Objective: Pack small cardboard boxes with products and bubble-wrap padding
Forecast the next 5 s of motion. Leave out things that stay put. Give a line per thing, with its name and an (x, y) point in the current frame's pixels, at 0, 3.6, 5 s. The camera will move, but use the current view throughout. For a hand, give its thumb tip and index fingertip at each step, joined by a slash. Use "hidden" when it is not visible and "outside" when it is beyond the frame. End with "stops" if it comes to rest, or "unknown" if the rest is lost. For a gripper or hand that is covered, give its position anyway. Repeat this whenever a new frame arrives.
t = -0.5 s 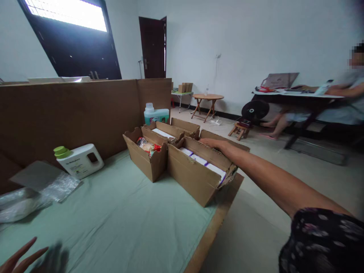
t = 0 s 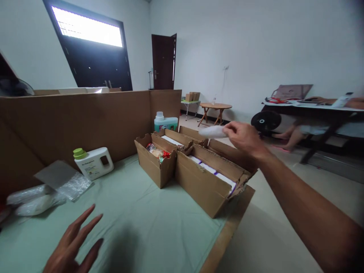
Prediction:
long bubble-wrap strip: (213, 132) (80, 164) (71, 180)
left hand: (100, 241)/(103, 217) (33, 208)/(24, 192) unknown
right hand: (218, 128)/(218, 135) (82, 173)/(85, 171) (155, 161)/(156, 154)

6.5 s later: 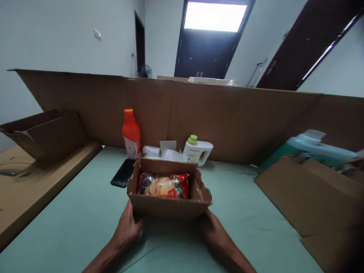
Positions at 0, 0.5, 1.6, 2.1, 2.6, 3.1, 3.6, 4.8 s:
cardboard box with red snack bag: (168, 193) (168, 190) (165, 193) (165, 186) (166, 175) stops
long bubble-wrap strip: (173, 155) (169, 156) (231, 227) (231, 227) (236, 259) (245, 251) outside outside
left hand: (144, 212)/(142, 196) (143, 214)/(141, 202) (145, 214)/(140, 203) (142, 211)/(139, 204) (149, 212)/(143, 192) (173, 270)/(169, 237) (146, 224)/(139, 198) outside
right hand: (195, 214)/(189, 200) (173, 157)/(170, 149) (234, 249)/(228, 232) (189, 220)/(187, 202) (216, 227)/(216, 210) (260, 232)/(240, 225) (267, 265)/(255, 241) (229, 259)/(213, 241)

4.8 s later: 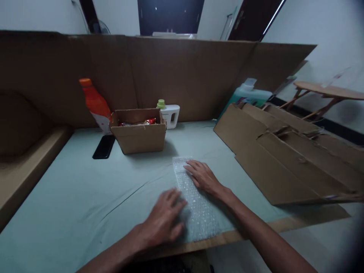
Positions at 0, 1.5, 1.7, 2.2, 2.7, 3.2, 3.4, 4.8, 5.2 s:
cardboard box with red snack bag: (139, 132) (139, 132) (139, 132) (139, 132) (139, 132) (139, 132) (139, 132) (136, 155) (129, 169)
long bubble-wrap strip: (195, 199) (145, 199) (143, 194) (140, 193) (143, 198) (143, 195) (144, 200) hidden (152, 173)
left hand: (178, 223)/(183, 203) (134, 219)/(138, 211) (131, 219)/(133, 202) (135, 224)/(141, 213) (136, 224)/(140, 207) (137, 219)/(140, 201) (136, 211)/(138, 197) (122, 164)/(129, 165) (117, 186)/(126, 184)
right hand: (193, 177)/(184, 171) (156, 209)/(156, 192) (158, 210)/(156, 194) (155, 215)/(150, 209) (153, 215)/(146, 212) (155, 211)/(147, 205) (156, 210)/(151, 198) unknown

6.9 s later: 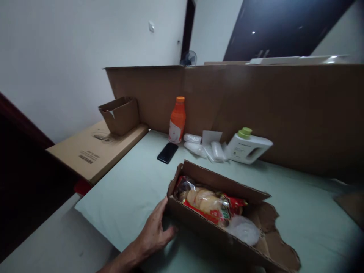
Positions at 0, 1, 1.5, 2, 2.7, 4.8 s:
cardboard box with red snack bag: (222, 216) (213, 206) (203, 195) (209, 196) (143, 134) (131, 122)
left hand: (171, 226)/(167, 197) (187, 187)/(188, 174) (188, 249)/(163, 204) (199, 234)/(164, 195) (138, 159)/(115, 142) unknown

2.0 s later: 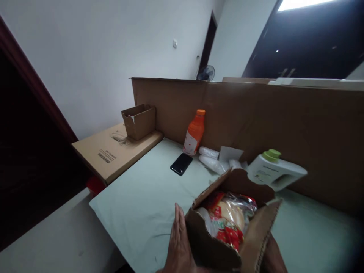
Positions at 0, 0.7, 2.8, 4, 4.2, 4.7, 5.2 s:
cardboard box with red snack bag: (230, 224) (162, 143) (153, 131) stops
cardboard box with white and purple packs: hidden hidden hidden (268, 213) (256, 202) (239, 177) (257, 196)
left hand: (214, 267)/(178, 212) (154, 167)/(134, 147) unknown

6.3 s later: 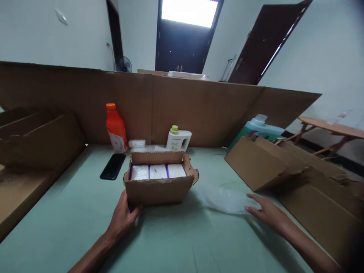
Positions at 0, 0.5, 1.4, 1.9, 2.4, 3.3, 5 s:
cardboard box with white and purple packs: (159, 180) (162, 179) (164, 173) stops
bubble-wrap sheet: (225, 200) (231, 204) (231, 204) (236, 203) (168, 245) (159, 236) (161, 171)
left hand: (139, 203)/(134, 187) (141, 196)/(137, 181) (150, 192)/(140, 181) (137, 232)/(131, 215) (126, 234)/(122, 216) (139, 235)/(148, 225) (139, 172)/(138, 177)
right hand: (246, 198)/(246, 195) (180, 195)/(179, 185) (180, 192)/(182, 178) (212, 208)/(205, 203) (185, 227)/(182, 214) (171, 246)/(164, 238) (184, 170)/(185, 175)

